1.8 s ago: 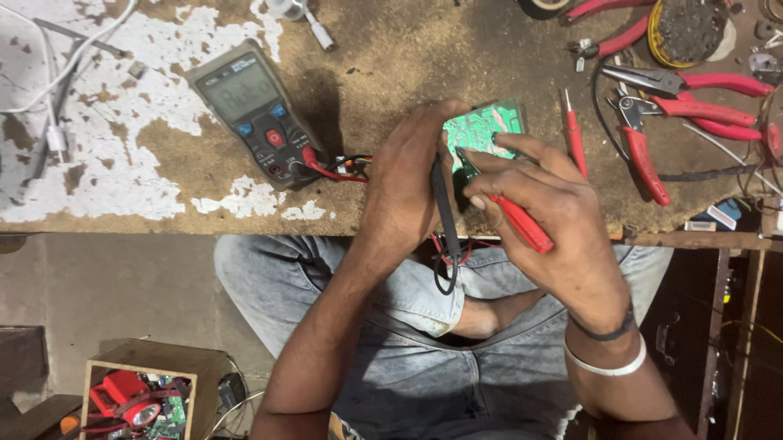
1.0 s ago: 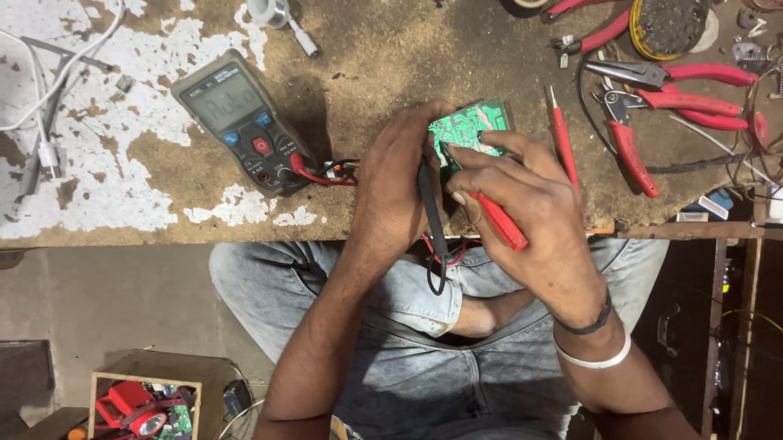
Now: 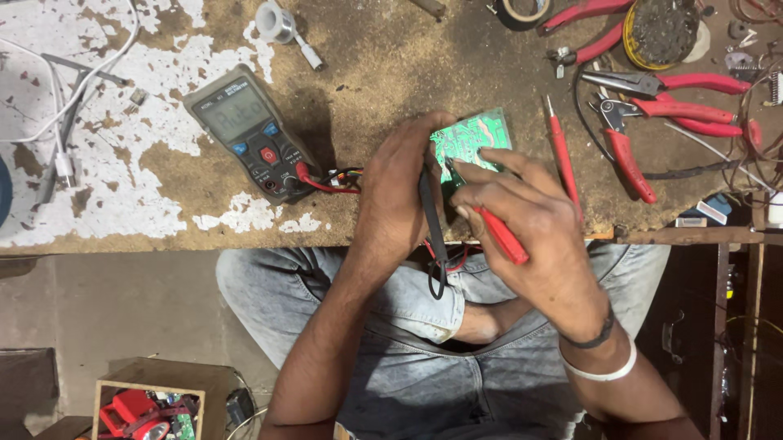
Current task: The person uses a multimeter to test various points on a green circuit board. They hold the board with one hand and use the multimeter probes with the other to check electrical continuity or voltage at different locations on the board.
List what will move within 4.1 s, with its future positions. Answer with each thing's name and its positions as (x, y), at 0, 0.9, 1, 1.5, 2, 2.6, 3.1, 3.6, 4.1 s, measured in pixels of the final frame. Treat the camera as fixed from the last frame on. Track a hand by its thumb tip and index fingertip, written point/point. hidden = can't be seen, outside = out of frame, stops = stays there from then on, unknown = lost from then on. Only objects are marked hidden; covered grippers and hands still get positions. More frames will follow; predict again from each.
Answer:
left hand: (429, 163)/(441, 115) (432, 167)/(443, 118) (436, 166)/(443, 117) (431, 162)/(443, 114) (429, 163)/(441, 115) (432, 162)/(440, 114) (450, 168)/(451, 117) (441, 163)/(452, 111) (439, 164)/(449, 115)

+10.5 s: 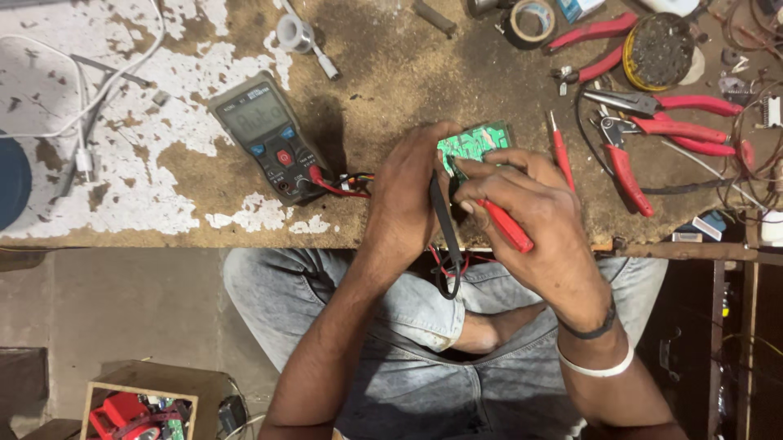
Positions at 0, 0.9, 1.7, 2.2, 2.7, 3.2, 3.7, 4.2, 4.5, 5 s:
green circuit board: (476, 161) (477, 160) (479, 156) (480, 160) (481, 156) (480, 158) (481, 156) (481, 144) (477, 131) (478, 121)
red-handled screwdriver: (497, 216) (498, 218) (496, 212) (491, 222) (493, 224) (496, 214) (499, 219) (597, 173) (556, 175) (555, 177)
black multimeter probe: (443, 216) (444, 215) (445, 212) (445, 216) (445, 214) (445, 215) (448, 215) (430, 219) (422, 224) (450, 221)
left hand: (439, 176)/(449, 128) (446, 167)/(455, 122) (442, 169)/(450, 125) (449, 164)/(453, 125) (475, 177)/(455, 123) (454, 168)/(456, 120) (483, 179)/(456, 119) (441, 145)/(454, 107) (442, 145)/(456, 112) (437, 156)/(455, 98)
right hand: (473, 211)/(466, 192) (470, 206)/(466, 188) (469, 202)/(464, 182) (465, 208)/(464, 187) (480, 211)/(468, 192) (470, 198)/(469, 179) (470, 205)/(468, 184) (572, 146)/(562, 111) (520, 160)/(535, 116) (518, 166)/(531, 118)

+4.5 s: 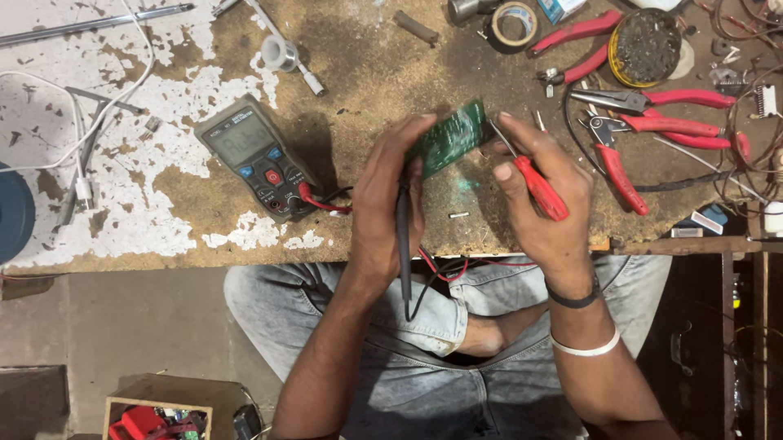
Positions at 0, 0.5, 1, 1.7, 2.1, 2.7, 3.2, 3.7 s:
green circuit board: (450, 139) (453, 130) (453, 149) (466, 138) (458, 158) (457, 155) (451, 145) (450, 142)
red-handled screwdriver: (531, 177) (530, 179) (515, 173) (543, 170) (527, 166) (527, 161) (538, 167) (501, 161)
black multimeter probe: (403, 232) (434, 228) (422, 213) (416, 232) (395, 208) (364, 200) (384, 186) (443, 164)
left hand: (417, 154)/(427, 122) (417, 165)/(429, 109) (413, 167)/(436, 111) (436, 140)/(455, 101) (427, 146)/(432, 98) (416, 139)/(387, 85) (425, 123)/(358, 43) (394, 24)/outside
right hand: (493, 165)/(508, 121) (492, 171)/(504, 124) (480, 159)/(488, 115) (501, 153)/(516, 101) (491, 151)/(499, 105) (494, 147)/(500, 116) (501, 141)/(517, 98) (453, 176)/(514, 85)

